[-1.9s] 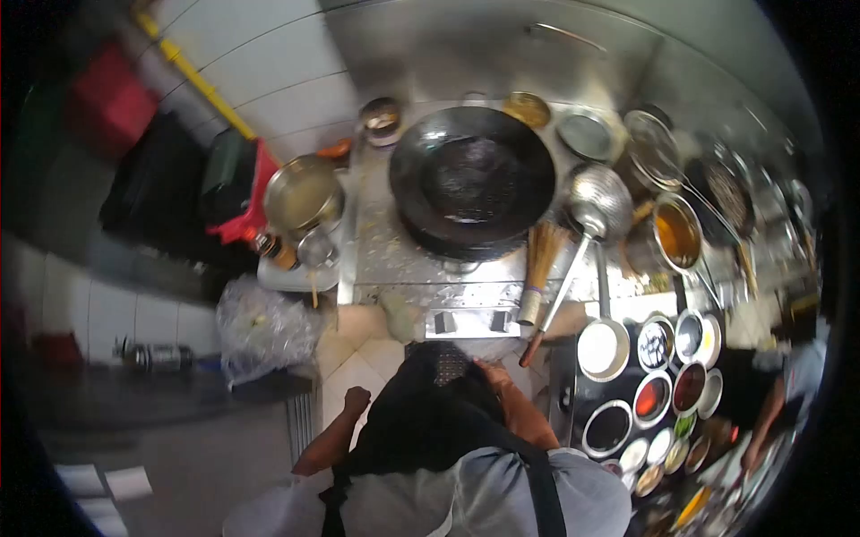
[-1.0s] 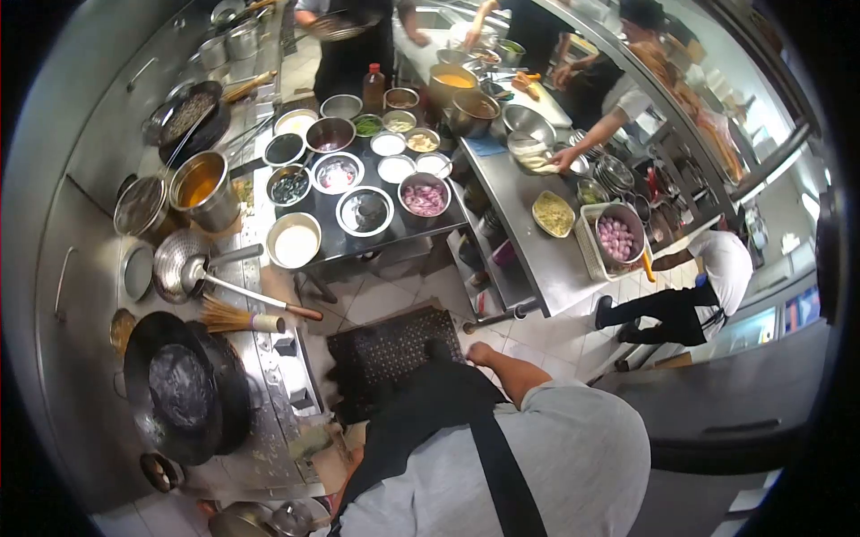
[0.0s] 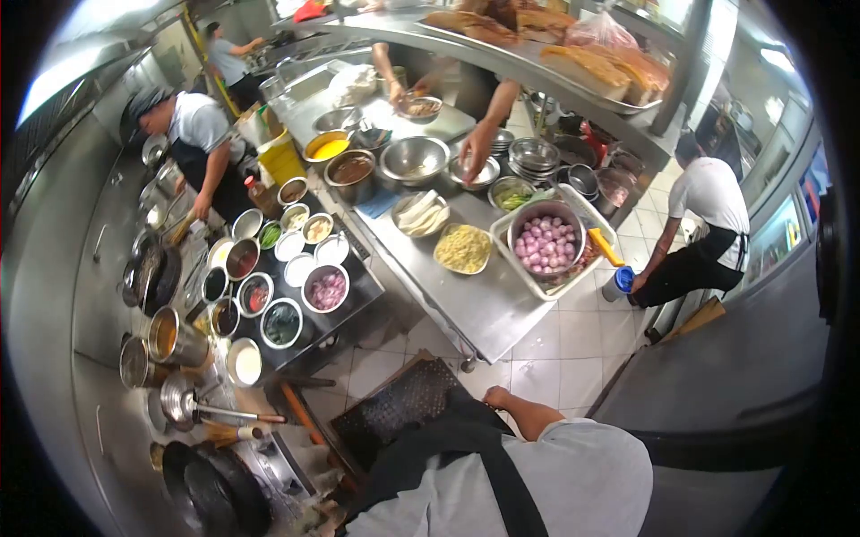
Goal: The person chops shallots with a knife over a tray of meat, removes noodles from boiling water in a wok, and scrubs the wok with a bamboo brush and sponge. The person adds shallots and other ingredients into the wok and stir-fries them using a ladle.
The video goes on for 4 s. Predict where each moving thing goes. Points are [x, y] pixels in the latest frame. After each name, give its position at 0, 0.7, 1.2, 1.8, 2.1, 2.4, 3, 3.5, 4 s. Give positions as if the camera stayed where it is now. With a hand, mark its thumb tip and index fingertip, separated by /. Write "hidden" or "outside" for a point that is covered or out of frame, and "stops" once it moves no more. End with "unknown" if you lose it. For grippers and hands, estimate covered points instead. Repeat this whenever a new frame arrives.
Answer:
small steel bowl: [421, 215] [421, 215] [421, 217] [350, 344] [241, 477] [189, 518] [141, 442] [385, 276] [425, 207]
white noodle strips: [421, 213] [421, 213] [423, 217] [360, 345] [255, 475] [199, 515] [205, 486] [205, 486] hidden
left hand: [378, 447]/[379, 451] [393, 376]/[391, 382] [409, 232]/[408, 232] [338, 365]/[341, 361] [252, 499]/[251, 497] [199, 531]/[202, 534] [155, 461]/[153, 459] [373, 292]/[371, 294] [424, 316]/[425, 316]
right hand: [481, 402]/[486, 402] [506, 405]/[507, 408] [491, 412]/[491, 416] [496, 402]/[496, 405] [490, 388]/[491, 390] [473, 393]/[472, 392] [450, 412]/[452, 416] [498, 411]/[502, 406] [519, 429]/[522, 428]

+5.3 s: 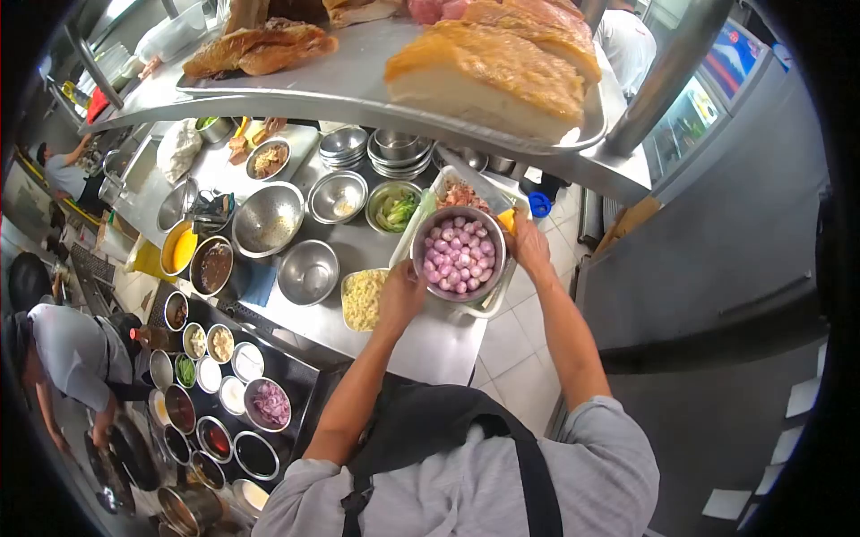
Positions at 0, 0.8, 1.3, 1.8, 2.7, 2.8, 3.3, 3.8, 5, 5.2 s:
steel pot of peeled shallots: [458, 254] [441, 244] [412, 263] [421, 349] [379, 313] [374, 307] stops
knife with yellow handle: [500, 216] [534, 243] [533, 245] [535, 242] [533, 253] [531, 258] [520, 272] [530, 299] [479, 293] [480, 288]
left hand: [422, 269]/[413, 258] [406, 258]/[397, 267] [368, 284]/[362, 295] [376, 364]/[368, 374] [348, 330]/[343, 339] [345, 324]/[339, 334] [426, 248]/[421, 245] [473, 220]/[473, 211] [453, 263]/[449, 260] [457, 260]/[455, 257]
right hand: [506, 227]/[518, 217] [503, 264]/[514, 254] [506, 262]/[515, 251] [507, 261]/[514, 254] [502, 266]/[512, 259] [498, 271]/[510, 263] [488, 281]/[501, 282] [515, 317]/[519, 302] [482, 306]/[479, 290] [487, 301]/[482, 286]

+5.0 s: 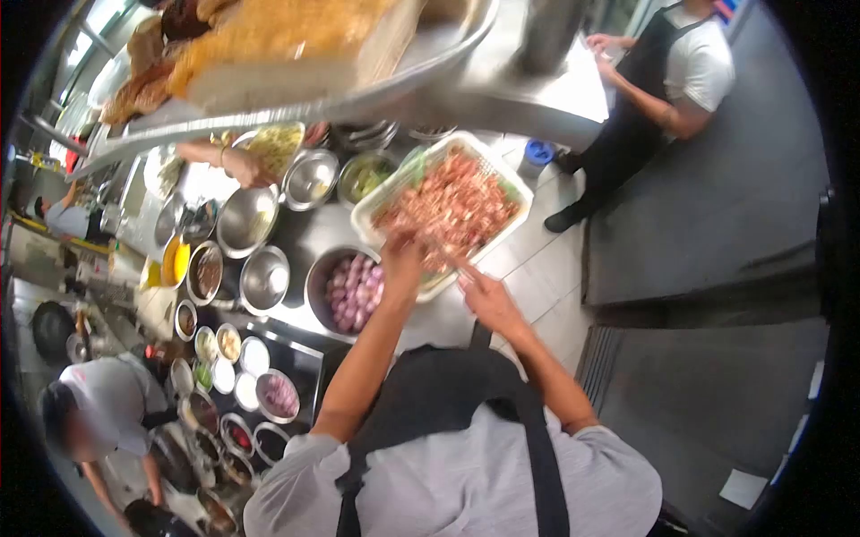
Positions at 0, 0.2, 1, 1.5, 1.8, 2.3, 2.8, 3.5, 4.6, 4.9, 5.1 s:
knife with yellow handle: [456, 263] [455, 258] [454, 259] [449, 262] [452, 263] [446, 254] [437, 243] [453, 244] [456, 229] [460, 247] [441, 228]
single shallot: [410, 239] [412, 234] [408, 239] [404, 241] [406, 239] [408, 244] [409, 243] [426, 240] [410, 229] [408, 224] [406, 222]
left hand: [424, 234]/[420, 230] [425, 231]/[424, 227] [422, 234]/[422, 233] [422, 233]/[423, 227] [422, 236]/[420, 228] [425, 237]/[422, 230] [426, 235]/[422, 227] [432, 238]/[427, 228] [417, 222]/[413, 212] [415, 216]/[411, 209] [420, 215]/[417, 208]
right hand: [459, 278]/[458, 259] [463, 273]/[460, 254] [464, 280]/[462, 261] [468, 281]/[465, 263] [475, 285]/[472, 265] [465, 273]/[463, 254] [448, 259]/[443, 240] [471, 231]/[476, 276] [461, 230]/[452, 215] [462, 238]/[453, 219] [462, 246]/[453, 226]

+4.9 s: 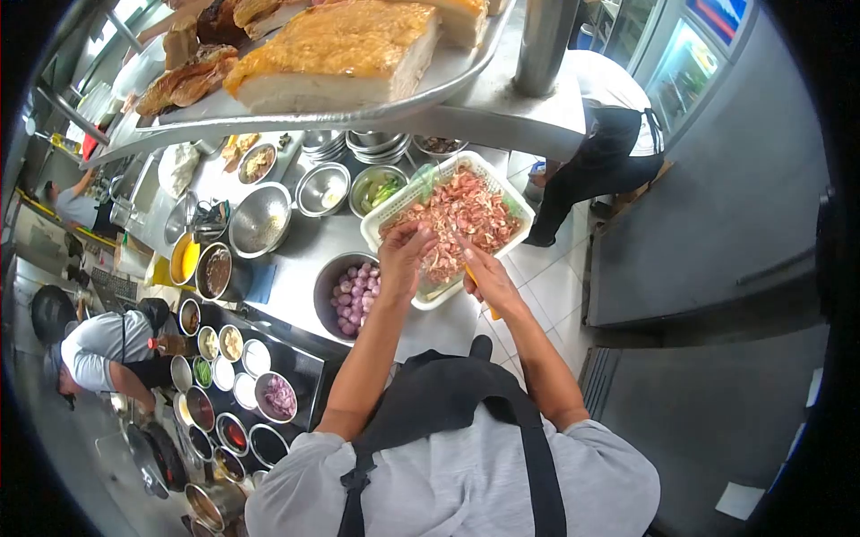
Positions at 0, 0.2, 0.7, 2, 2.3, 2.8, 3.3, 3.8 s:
knife with yellow handle: [464, 258] [446, 239] [452, 249] [444, 246] [445, 241] [443, 246] [444, 254] [466, 273]
single shallot: [415, 234] [414, 232] [416, 235] [422, 250] [427, 249] [423, 248] [415, 249] [438, 250]
left hand: [422, 227]/[419, 220] [427, 226]/[425, 219] [432, 228]/[428, 220] [440, 240]/[437, 233] [442, 239]/[437, 234] [440, 241]/[436, 231] [435, 241]/[431, 234] [455, 248]/[449, 236]
right hand: [466, 248]/[458, 232] [465, 257]/[458, 238] [471, 268]/[468, 241] [456, 259]/[452, 239] [449, 254]/[450, 227] [457, 265]/[455, 237] [460, 273]/[458, 245] [456, 248]/[448, 224]

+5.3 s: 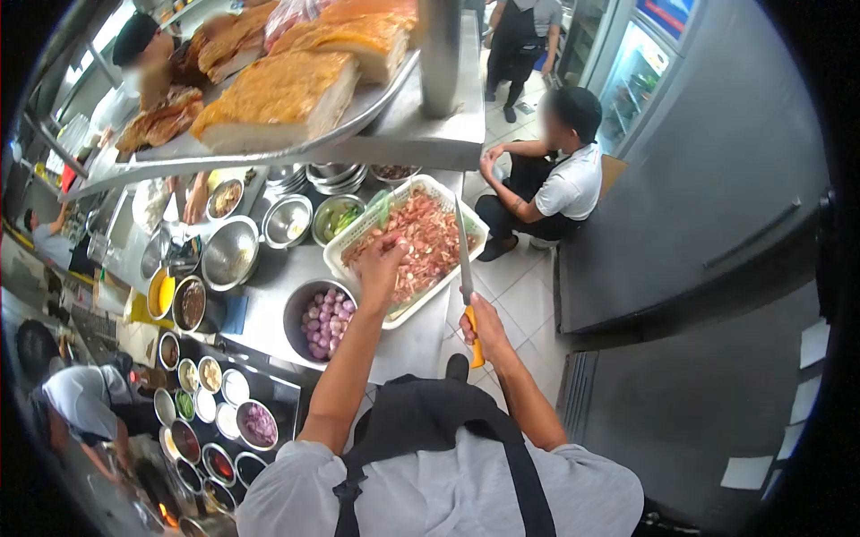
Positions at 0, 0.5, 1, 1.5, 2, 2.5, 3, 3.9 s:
knife with yellow handle: [466, 282] [414, 265] [404, 259] [408, 258] [410, 257] [404, 251] [401, 257] [412, 268]
single shallot: [391, 243] [389, 268] [385, 267] [393, 261] [394, 260] [395, 260] [392, 264] [395, 253]
left hand: [403, 243]/[399, 231] [404, 254]/[407, 245] [405, 257]/[407, 250] [395, 251]/[399, 246] [395, 254]/[401, 244] [392, 256]/[400, 248] [393, 249]/[399, 246] [399, 251]/[400, 242]
right hand: [474, 292]/[467, 307] [427, 281]/[425, 248] [416, 276]/[414, 253] [428, 263]/[420, 242] [426, 262]/[419, 240] [421, 270]/[410, 247] [420, 272]/[409, 240] [413, 262]/[403, 241]

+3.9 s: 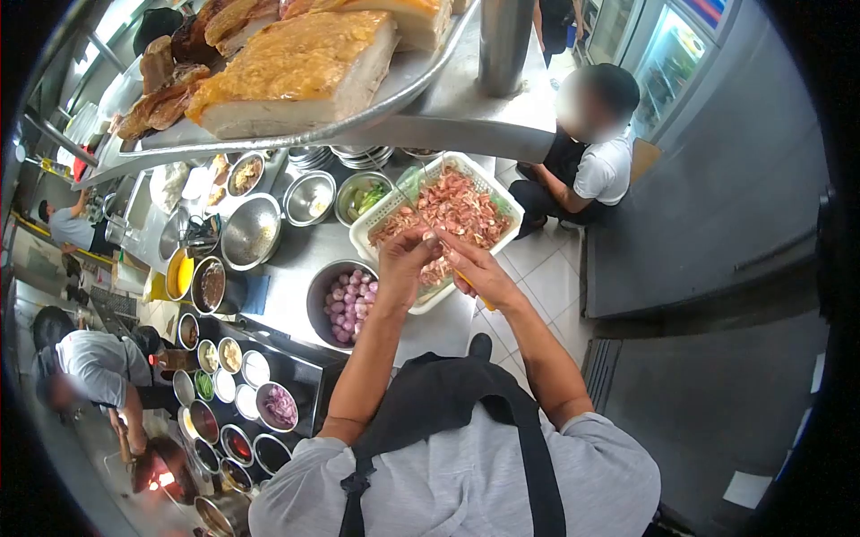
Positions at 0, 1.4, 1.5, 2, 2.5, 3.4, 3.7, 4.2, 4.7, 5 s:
knife with yellow handle: [446, 255] [440, 238] [446, 238] [435, 244] [443, 243] [425, 253] [427, 249] [438, 243] [432, 250] [440, 249]
single shallot: [427, 238] [429, 246] [427, 245] [418, 248] [420, 250] [407, 254] [407, 253] [420, 245] [416, 254] [421, 247]
left hand: [432, 236]/[433, 227] [432, 243]/[429, 237] [430, 240]/[427, 234] [429, 241]/[424, 235] [425, 243]/[420, 237] [422, 245]/[423, 238] [423, 246]/[422, 237] [425, 245]/[420, 232] [429, 257]/[422, 245] [427, 248]/[421, 231]
right hand: [448, 250]/[437, 225] [453, 259]/[444, 224] [457, 255]/[445, 226] [450, 263]/[442, 230] [453, 250]/[440, 230] [443, 272]/[435, 236] [444, 266]/[443, 230] [454, 253]/[443, 228] [445, 266]/[434, 232] [445, 257]/[432, 230]

